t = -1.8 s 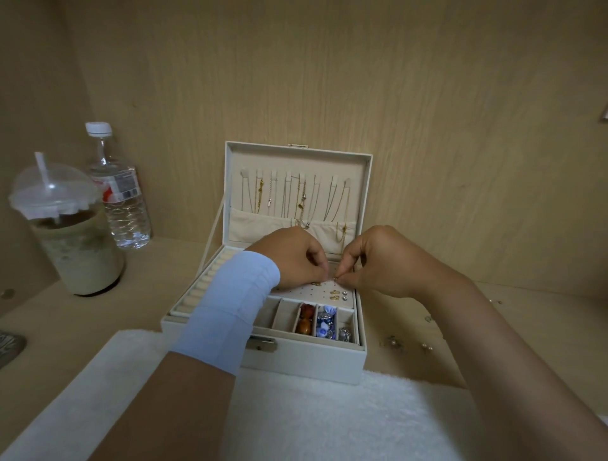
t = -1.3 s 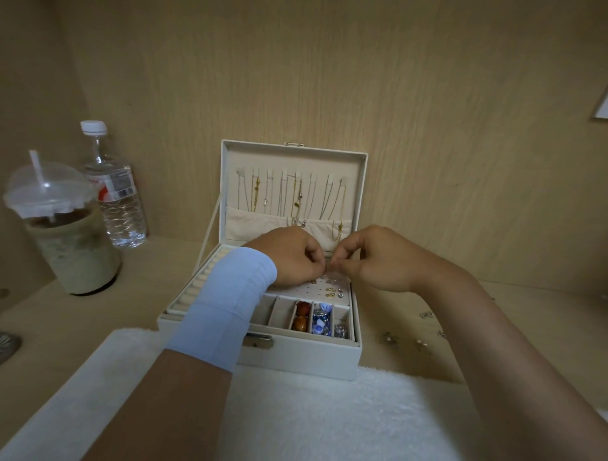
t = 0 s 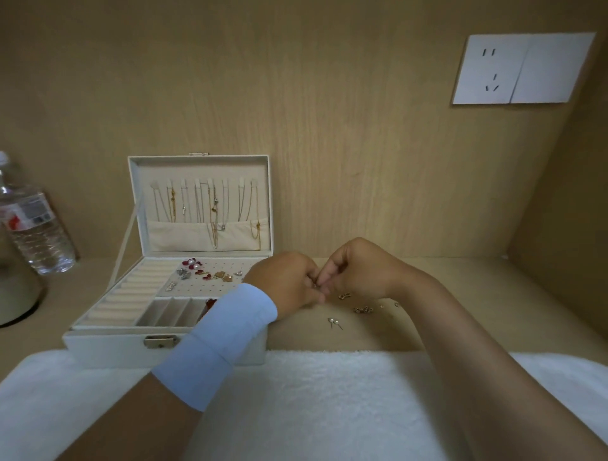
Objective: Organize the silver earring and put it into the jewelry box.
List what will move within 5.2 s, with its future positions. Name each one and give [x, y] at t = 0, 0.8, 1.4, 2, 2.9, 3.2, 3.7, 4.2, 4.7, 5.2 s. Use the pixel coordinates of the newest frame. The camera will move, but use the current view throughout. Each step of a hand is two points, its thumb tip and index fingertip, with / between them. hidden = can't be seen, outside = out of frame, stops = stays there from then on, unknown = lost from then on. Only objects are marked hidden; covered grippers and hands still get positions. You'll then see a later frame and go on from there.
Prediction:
pair of silver drop earrings: [316, 288] [235, 253] [186, 300] [187, 317] stops
pearl stud earring: [337, 323] [337, 323] [337, 323] [337, 323] [337, 323] [336, 323] [338, 288] [232, 263] [199, 280] [204, 259]
pearl stud earring: [331, 320] [331, 320] [331, 320] [331, 320] [331, 320] [330, 318] [331, 289] [206, 265] [194, 286] [188, 264]
left hand: [326, 297]/[320, 290] [236, 248]/[240, 251] [181, 295]/[182, 293] [183, 312]/[184, 308] [323, 312]/[331, 311] [332, 317]/[333, 315] [321, 283]/[317, 290] [206, 263]/[207, 273] [193, 289]/[197, 296] [186, 264]/[191, 270]
right hand: [323, 292]/[318, 287] [229, 259]/[233, 250] [191, 299]/[189, 297] [193, 307]/[182, 313] [341, 326]/[335, 316] [336, 328]/[335, 317] [342, 290]/[340, 297] [231, 264]/[233, 278] [199, 273]/[199, 285] [211, 255]/[207, 258]

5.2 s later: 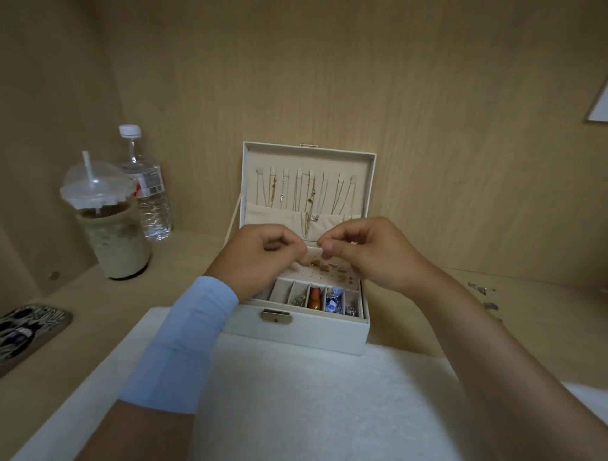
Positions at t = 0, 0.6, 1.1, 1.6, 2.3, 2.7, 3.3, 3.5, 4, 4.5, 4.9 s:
pearl stud earring: [319, 246] [321, 226] [336, 227] [352, 262] [356, 267] stops
pearl stud earring: [305, 248] [319, 229] [332, 229] [346, 222] [348, 220] [357, 223] [348, 265] stops
left hand: [304, 248]/[309, 254] [324, 232]/[317, 226] [337, 232]/[331, 227] [350, 225]/[351, 215] [346, 220]/[347, 222] [356, 219]/[357, 230] [340, 254]/[345, 255] [340, 254]/[344, 255] [353, 242]/[359, 242] [436, 266]/[441, 265] [443, 275]/[442, 275]
right hand: [325, 243]/[320, 245] [331, 226]/[322, 226] [343, 231]/[339, 226] [351, 262]/[348, 259] [360, 233]/[357, 215] [359, 233]/[357, 226] [348, 269]/[346, 266] [348, 267]/[344, 267] [394, 228]/[393, 232] [456, 273]/[446, 265] [457, 276]/[448, 276]

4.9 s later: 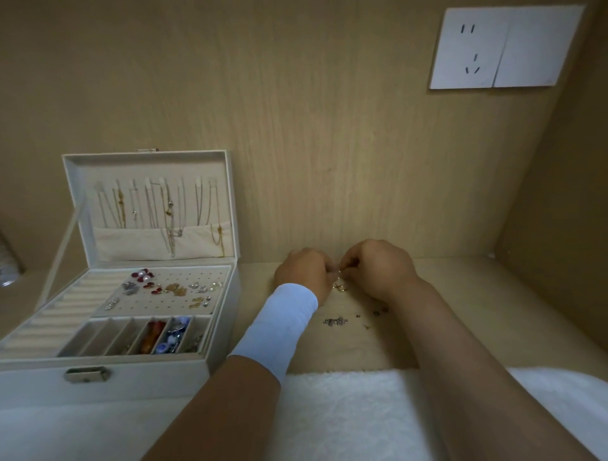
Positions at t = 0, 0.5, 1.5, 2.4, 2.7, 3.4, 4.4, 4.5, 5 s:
gold cluster earring: [340, 273] [318, 246] [160, 217] [157, 223] [150, 223] [161, 223] [203, 269] stops
gold cluster earring: [335, 276] [309, 248] [157, 218] [152, 226] hidden hidden hidden hidden [180, 222]
left hand: [332, 271]/[335, 270] [309, 244]/[316, 239] [151, 222]/[156, 218] [158, 231]/[156, 225] [154, 230]/[152, 224] [154, 225]/[162, 226] [179, 238]/[182, 239] [179, 236]/[182, 237] [180, 216]/[184, 220]
right hand: [347, 269]/[339, 270] [324, 242]/[321, 244] [155, 217]/[161, 214] [155, 216]/[163, 219] [140, 232]/[152, 220] [156, 234]/[164, 223] [204, 271]/[207, 271] [201, 267]/[205, 271] [179, 237]/[179, 214]

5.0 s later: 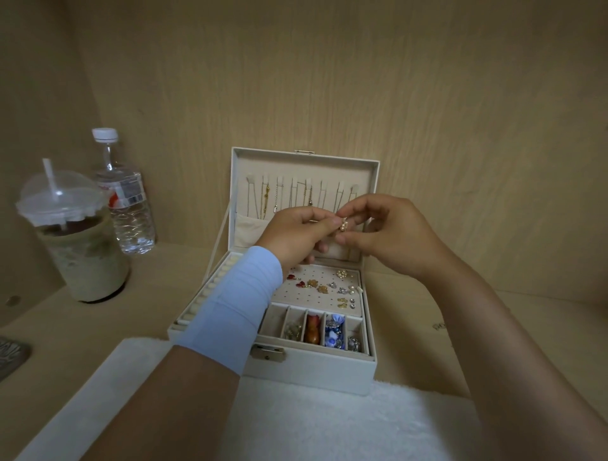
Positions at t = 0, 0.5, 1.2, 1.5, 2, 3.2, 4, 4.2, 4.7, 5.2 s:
gold cluster earring: [343, 224] [362, 249] [349, 273] [349, 273] [348, 273] [354, 281] stops
pair of gold earrings: hidden hidden hidden hidden hidden [465, 313] [466, 312] [462, 311] [454, 286] [353, 271]
left hand: [340, 218]/[342, 222] [341, 265]/[346, 266] [342, 271]/[345, 269] [340, 270]/[344, 268] [339, 270]/[345, 269] [356, 251]/[356, 252] [461, 308]/[460, 305] [452, 310]/[454, 315] [448, 290]/[445, 298] [336, 261]/[343, 270]
right hand: [338, 238]/[340, 217] [364, 254]/[356, 242] [353, 275]/[355, 271] [354, 275]/[353, 272] [357, 273]/[353, 272] [388, 249]/[387, 256] [468, 313]/[461, 311] [465, 312]/[456, 309] [457, 289]/[453, 288] [371, 270]/[365, 272]

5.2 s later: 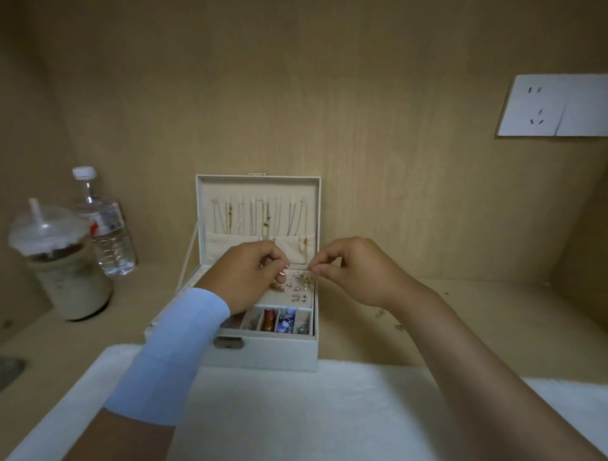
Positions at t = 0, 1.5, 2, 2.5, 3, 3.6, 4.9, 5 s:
pair of gold earrings: [296, 269] [235, 318] stops
small silver earring: [382, 312] [382, 312] [382, 312] [382, 306] [385, 289] [318, 242] [254, 233] [250, 238]
small silver earring: [378, 316] [378, 316] [378, 316] [378, 310] [378, 296] [314, 243] [252, 234] [248, 239]
left hand: [283, 263]/[288, 269] [234, 291]/[238, 292] [363, 284]/[360, 280] [383, 312]/[377, 313] [374, 299]/[372, 303] [311, 245]/[315, 245] [254, 236]/[257, 236] [248, 241]/[253, 241]
right hand: [312, 267]/[309, 270] [244, 293]/[238, 293] [383, 289]/[375, 287] [383, 309]/[378, 307] [389, 288]/[389, 295] [319, 243]/[318, 248] [254, 233]/[258, 231] [249, 237]/[252, 238]

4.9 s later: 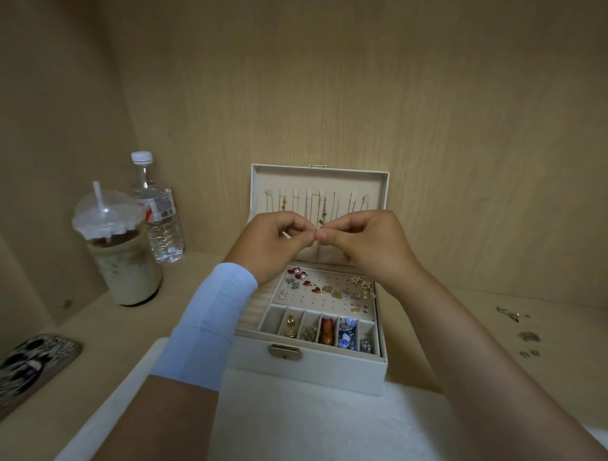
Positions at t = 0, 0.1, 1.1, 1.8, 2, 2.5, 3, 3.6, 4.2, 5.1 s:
small silver earring: [317, 232] [313, 237] [289, 288] [294, 295] stops
small silver earring: [313, 233] [309, 238] [275, 249] [279, 246] [293, 247] [291, 246] [289, 262] [279, 296] [293, 296] [297, 303]
left hand: [315, 234]/[318, 235] [307, 240]/[313, 240] [275, 248]/[278, 254] [280, 244]/[282, 247] [292, 246]/[296, 245] [294, 255]/[294, 246] [288, 261]/[282, 253] [276, 288]/[283, 289] [296, 294]/[293, 296] [440, 299]/[443, 300]
right hand: [317, 232]/[320, 230] [310, 236]/[313, 237] [291, 281]/[296, 285] [303, 251]/[296, 240] [293, 256]/[291, 242] [297, 249]/[295, 242] [295, 259]/[294, 254] [287, 293]/[291, 295] [293, 288]/[292, 287] [465, 303]/[454, 299]

